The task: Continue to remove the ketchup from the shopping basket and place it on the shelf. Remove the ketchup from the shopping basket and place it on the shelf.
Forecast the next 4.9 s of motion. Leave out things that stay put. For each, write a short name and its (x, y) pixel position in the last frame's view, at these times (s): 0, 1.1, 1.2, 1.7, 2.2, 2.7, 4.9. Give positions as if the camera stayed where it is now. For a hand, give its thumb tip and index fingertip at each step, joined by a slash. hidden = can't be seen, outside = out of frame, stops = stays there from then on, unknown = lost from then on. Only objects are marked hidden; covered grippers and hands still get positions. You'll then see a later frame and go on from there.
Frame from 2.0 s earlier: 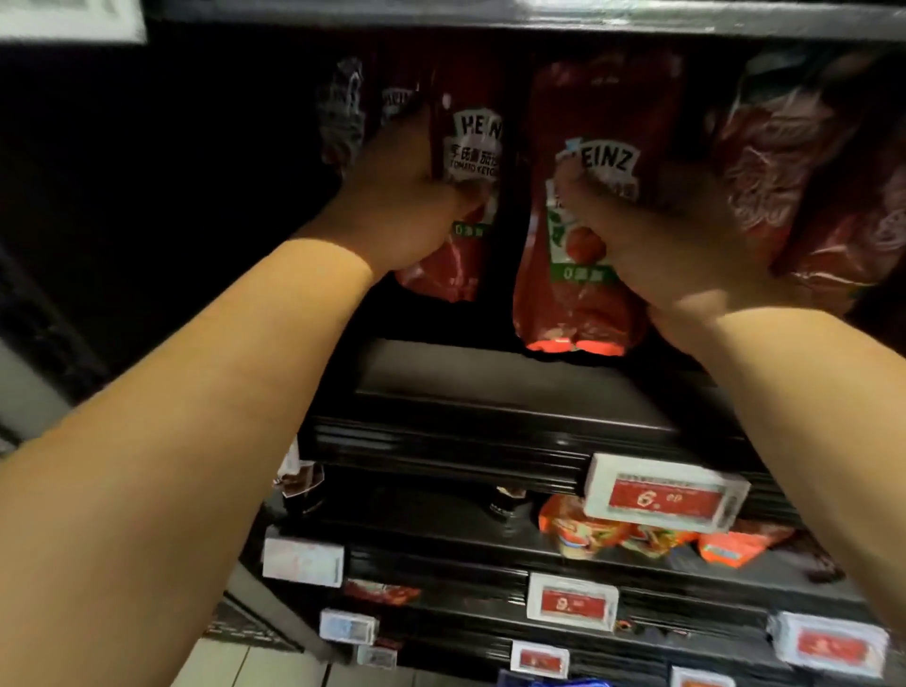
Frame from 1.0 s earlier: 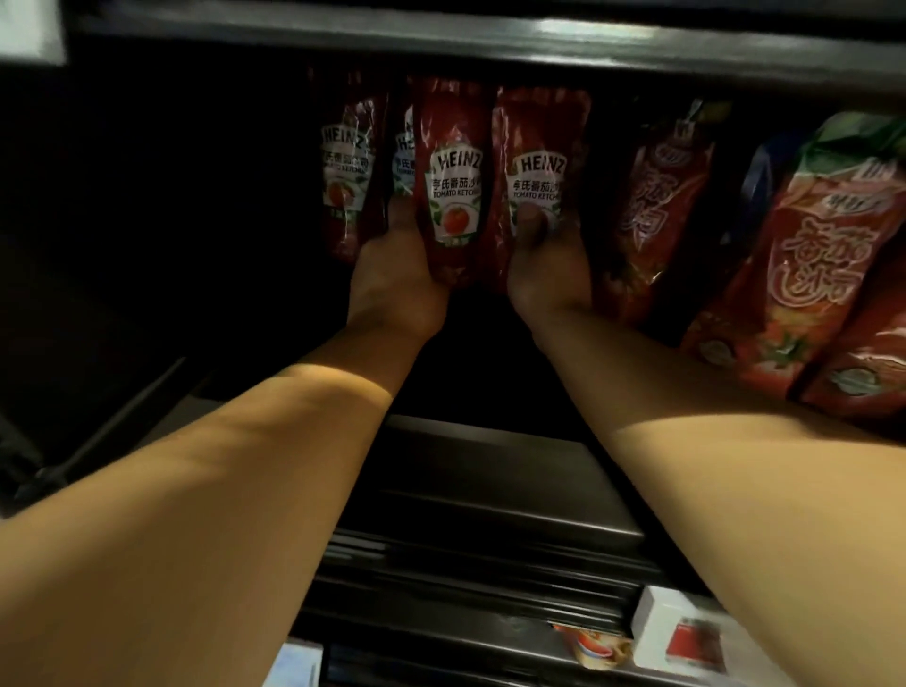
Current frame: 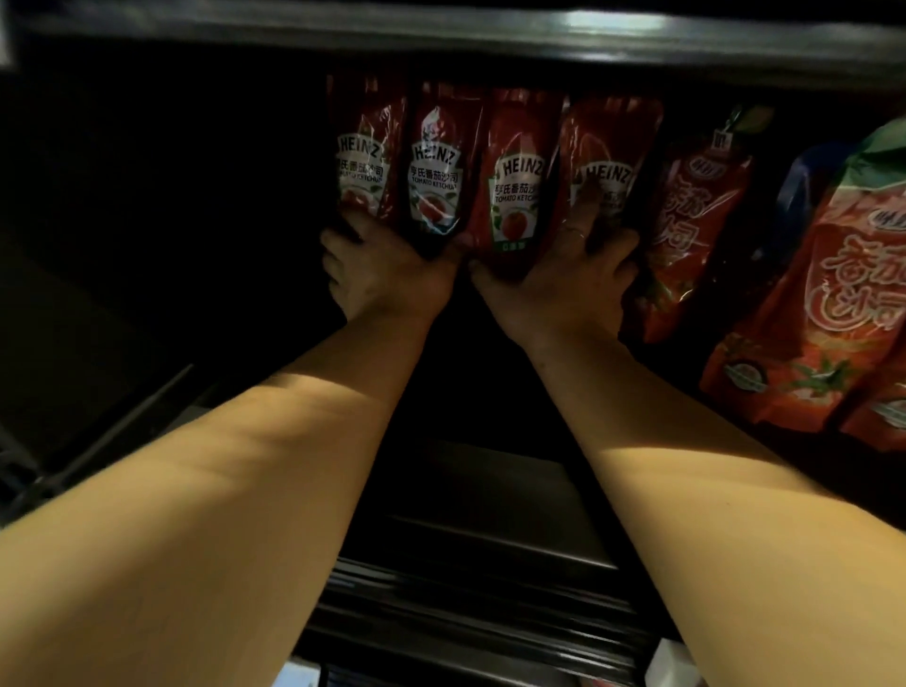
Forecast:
red Heinz ketchup pouch: (602, 181) (586, 210) stops
left hand: (466, 238)/(338, 205) (416, 247)/(332, 212) (408, 246)/(337, 209) (401, 379)/(403, 342) outside outside outside
right hand: (473, 261)/(597, 183) (521, 297)/(606, 215) (537, 305)/(613, 231) (716, 522)/(747, 509) outside outside outside

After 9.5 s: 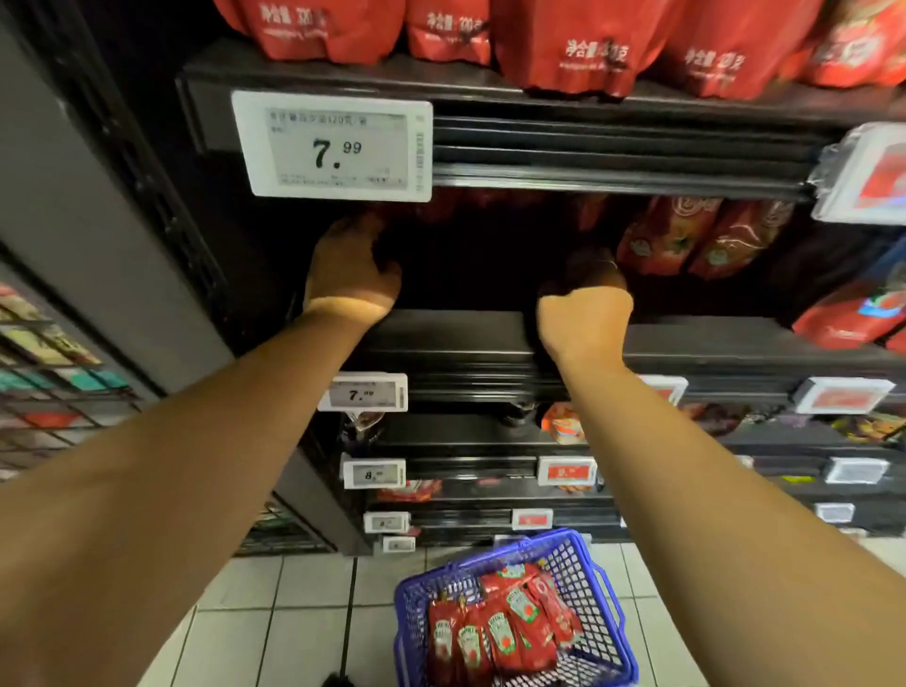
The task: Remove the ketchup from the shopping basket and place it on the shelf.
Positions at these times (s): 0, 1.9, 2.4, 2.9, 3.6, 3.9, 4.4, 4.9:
red Heinz ketchup pouch: (527, 618) (527, 618) (531, 637) (537, 661) (659, 650) (729, 647) (504, 434) (522, 238)
red Heinz ketchup pouch: hidden (547, 603) (546, 607) (566, 637) (692, 600) (778, 547) (684, 407) (670, 335)
left hand: (386, 258)/(379, 226) (542, 639)/(522, 635) unknown

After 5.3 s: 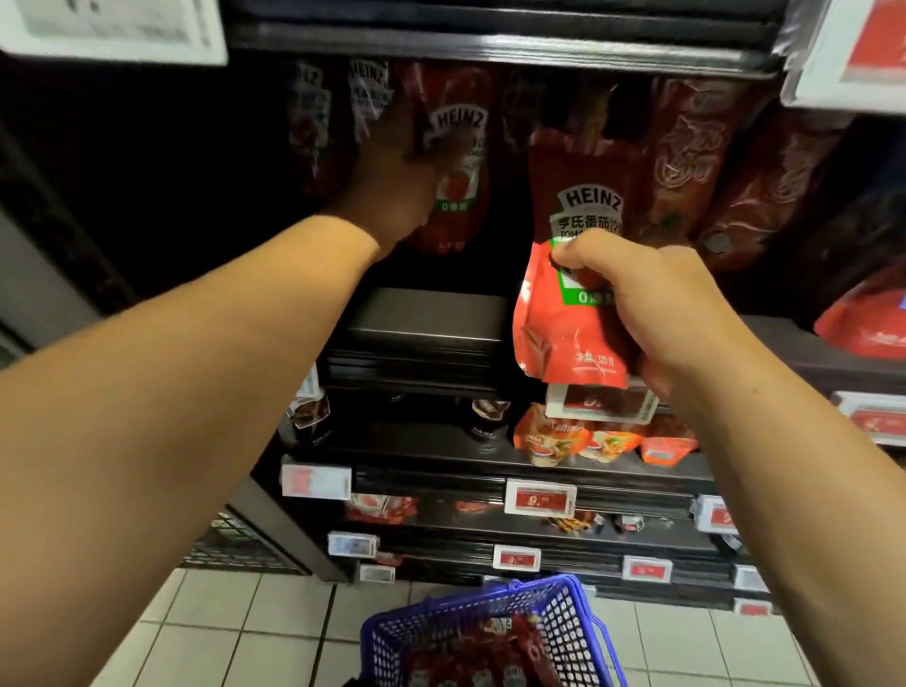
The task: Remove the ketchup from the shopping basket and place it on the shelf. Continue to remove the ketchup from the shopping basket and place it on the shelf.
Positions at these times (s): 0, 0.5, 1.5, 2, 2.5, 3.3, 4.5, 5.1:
red Heinz ketchup pouch: (580, 258) (533, 167) (526, 137) (518, 143) (518, 143) hidden hidden hidden
left hand: (471, 137)/(441, 103) (454, 227)/(411, 150) (435, 186)/(323, 127) (434, 185)/(307, 140) (407, 182)/(370, 172) (312, 365)/(320, 344) unknown
right hand: (550, 255)/(553, 271) (511, 167)/(531, 142) (506, 191)/(578, 124) (492, 184)/(571, 139) (519, 220)/(574, 185) (677, 412)/(704, 379) outside (525, 661)/(541, 639)

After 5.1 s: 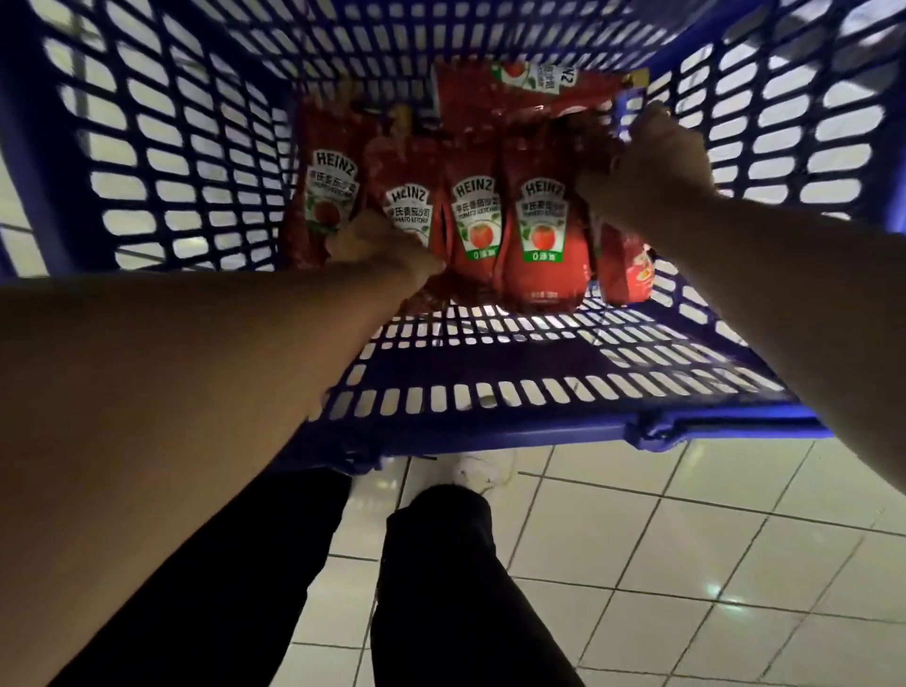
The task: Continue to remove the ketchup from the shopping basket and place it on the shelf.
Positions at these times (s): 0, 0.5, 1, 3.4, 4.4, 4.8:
left hand: (450, 256)/(394, 228) (357, 356)/(392, 233) unknown

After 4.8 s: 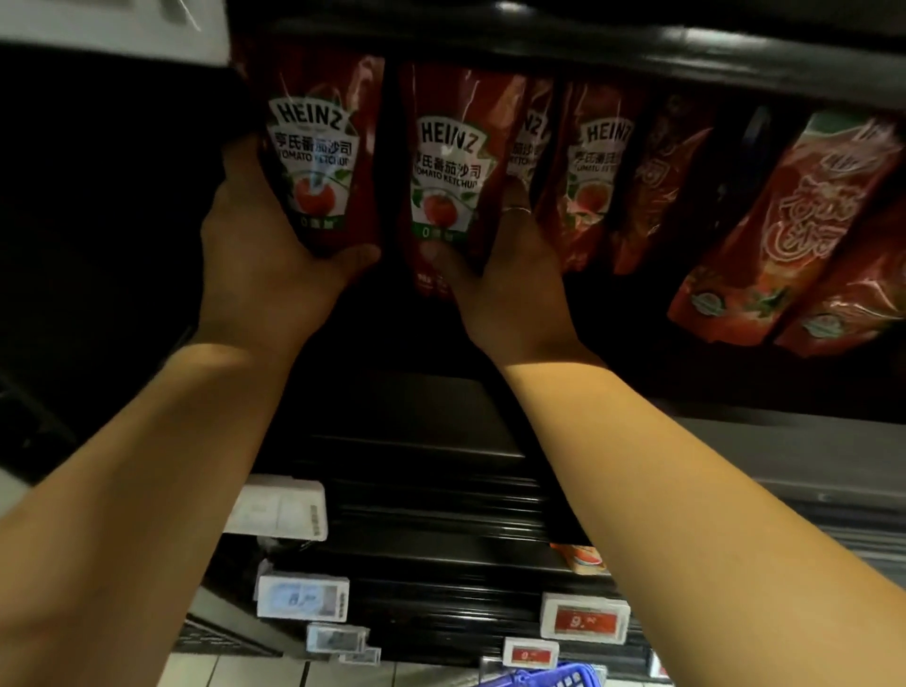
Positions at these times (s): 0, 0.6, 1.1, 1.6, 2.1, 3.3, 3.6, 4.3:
red Heinz ketchup pouch: (317, 163) (309, 154) (244, 170) (244, 170) hidden hidden hidden hidden
red Heinz ketchup pouch: (450, 177) (420, 160) (402, 176) (402, 176) hidden hidden hidden hidden
left hand: (377, 244)/(275, 134) (350, 262)/(270, 177) (336, 258)/(280, 196) (268, 356)/(293, 314) outside unknown
right hand: (431, 241)/(483, 187) (426, 256)/(478, 200) (443, 263)/(503, 231) (630, 432)/(657, 401) outside outside outside outside

